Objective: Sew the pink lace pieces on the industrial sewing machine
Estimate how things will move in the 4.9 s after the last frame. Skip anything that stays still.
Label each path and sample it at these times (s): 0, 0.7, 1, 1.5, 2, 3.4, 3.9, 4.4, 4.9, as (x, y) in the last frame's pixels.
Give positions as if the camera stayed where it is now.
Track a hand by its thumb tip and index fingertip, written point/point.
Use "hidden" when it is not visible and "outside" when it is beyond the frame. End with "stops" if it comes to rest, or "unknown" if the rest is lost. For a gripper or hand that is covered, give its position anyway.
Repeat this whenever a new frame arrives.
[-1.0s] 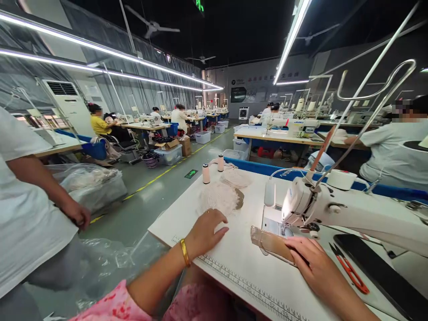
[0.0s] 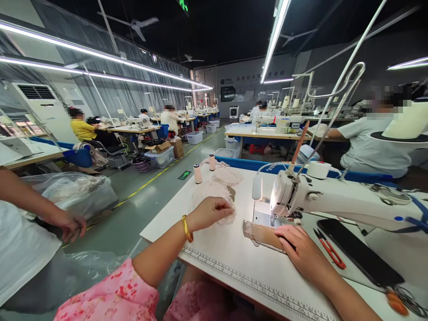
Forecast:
pale pink lace piece: (219, 202) (260, 252) (266, 264) (256, 271) (248, 283) (271, 262) (274, 238) (272, 231) (274, 232)
left hand: (232, 207)/(229, 211) (258, 238)/(252, 238) (262, 248)/(258, 236) (253, 249)/(256, 252) (256, 260)/(260, 260) (268, 235)/(262, 241) (271, 227)/(267, 233) (270, 228)/(270, 232) (271, 232)/(270, 231)
right hand: (281, 235)/(273, 233) (265, 246)/(259, 225) (265, 243)/(267, 245) (265, 257)/(265, 255) (265, 262)/(265, 272) (273, 235)/(275, 241) (279, 225)/(277, 228) (282, 227)/(272, 227) (284, 227)/(273, 227)

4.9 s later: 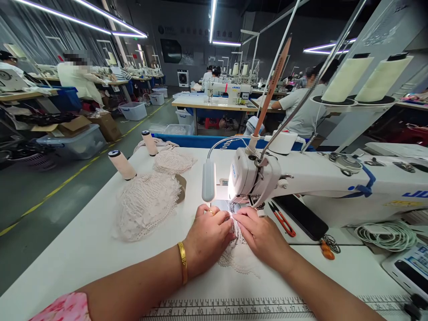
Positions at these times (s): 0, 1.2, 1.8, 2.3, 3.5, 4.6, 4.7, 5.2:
pale pink lace piece: (237, 247) (238, 241) (236, 235) (234, 221) (234, 224) (237, 221) (236, 222) (233, 217)
left hand: (231, 230)/(230, 229) (233, 230)/(230, 227) (232, 246)/(228, 231) (224, 221)/(227, 226) (235, 236)/(232, 241) (231, 223)/(232, 228) (231, 222)/(234, 227) (234, 230)/(230, 236)
right hand: (245, 220)/(233, 222) (246, 217)/(233, 214) (243, 223)/(237, 221) (244, 222)/(238, 224) (240, 230)/(242, 239) (238, 228)/(237, 225) (237, 227)/(235, 223) (244, 229)/(234, 235)

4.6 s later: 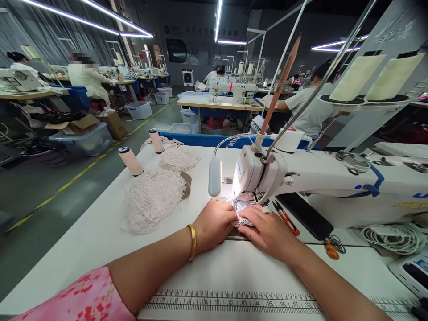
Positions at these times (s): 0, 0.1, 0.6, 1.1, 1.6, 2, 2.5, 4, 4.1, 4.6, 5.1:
pale pink lace piece: (241, 218) (240, 219) (237, 214) (236, 211) (233, 205) (232, 203) (232, 198) (233, 231) (235, 232) (237, 232) (237, 223)
left hand: (234, 220)/(235, 224) (235, 219)/(238, 223) (238, 226)/(234, 232) (233, 226)/(231, 233) (232, 220)/(234, 224) (230, 218)/(232, 223) (230, 211)/(229, 218) (224, 215)/(225, 219) (228, 219)/(228, 221) (233, 226)/(233, 228) (233, 218)/(232, 220)
right hand: (242, 224)/(241, 222) (241, 224)/(239, 220) (248, 225)/(238, 231) (246, 228)/(236, 229) (250, 223)/(239, 225) (250, 223)/(238, 223) (250, 219)/(237, 212) (250, 224)/(242, 233) (250, 224)/(241, 231) (250, 224)/(239, 229) (256, 221)/(239, 218)

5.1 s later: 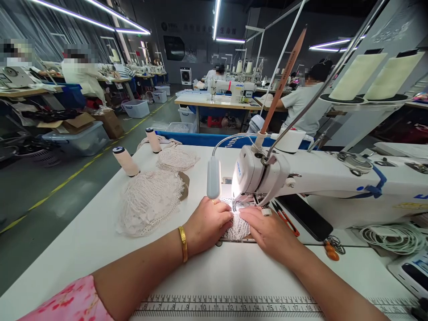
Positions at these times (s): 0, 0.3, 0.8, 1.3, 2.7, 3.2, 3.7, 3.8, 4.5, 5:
pale pink lace piece: (236, 225) (235, 214) (234, 210) (231, 202) (214, 246) (225, 253) (225, 254) (225, 253) (274, 311) (255, 251)
left hand: (232, 219)/(231, 222) (233, 233)/(234, 239) (230, 228)/(229, 235) (230, 214)/(231, 220) (214, 210)/(209, 215) (226, 216)/(230, 221) (230, 220)/(235, 222) (230, 219)/(233, 223) (264, 272)/(259, 272) (233, 221)/(232, 228)
right hand: (256, 223)/(238, 219) (249, 230)/(238, 235) (247, 226)/(236, 230) (252, 220)/(236, 212) (232, 280)/(213, 284) (240, 225)/(237, 227) (242, 225)/(238, 232) (241, 225)/(238, 228) (263, 263)/(270, 274) (242, 219)/(246, 223)

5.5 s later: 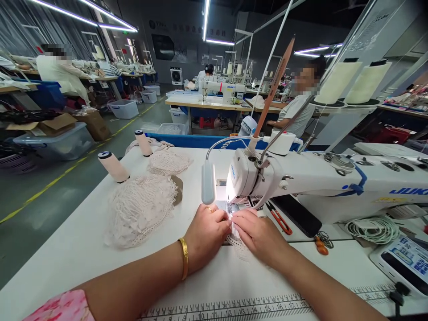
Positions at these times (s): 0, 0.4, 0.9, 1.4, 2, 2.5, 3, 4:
pale pink lace piece: (237, 237) (236, 229) (234, 230) (236, 229) (236, 231) (235, 231) (235, 213) (237, 218)
left hand: (230, 224)/(231, 228) (229, 224)/(230, 224) (227, 220)/(230, 223) (224, 215)/(228, 221) (224, 219)/(226, 227) (223, 219)/(226, 227) (225, 225)/(232, 225) (228, 216)/(228, 222)
right hand: (240, 224)/(232, 228) (240, 221)/(230, 218) (240, 219)/(230, 215) (238, 215)/(229, 212) (240, 219)/(228, 213) (240, 219)/(229, 213) (239, 223)/(238, 228) (236, 230)/(232, 224)

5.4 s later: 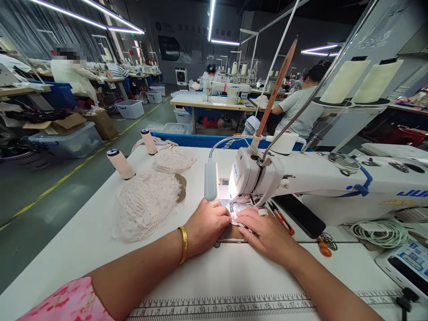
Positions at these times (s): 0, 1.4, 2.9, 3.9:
pale pink lace piece: (233, 215) (233, 211) (230, 215) (229, 206)
left hand: (228, 219)/(231, 224) (222, 203)/(228, 201) (226, 218)/(228, 221) (227, 214)/(228, 219)
right hand: (243, 227)/(233, 225) (242, 219)/(234, 209) (244, 220)/(234, 221) (242, 219)/(234, 213)

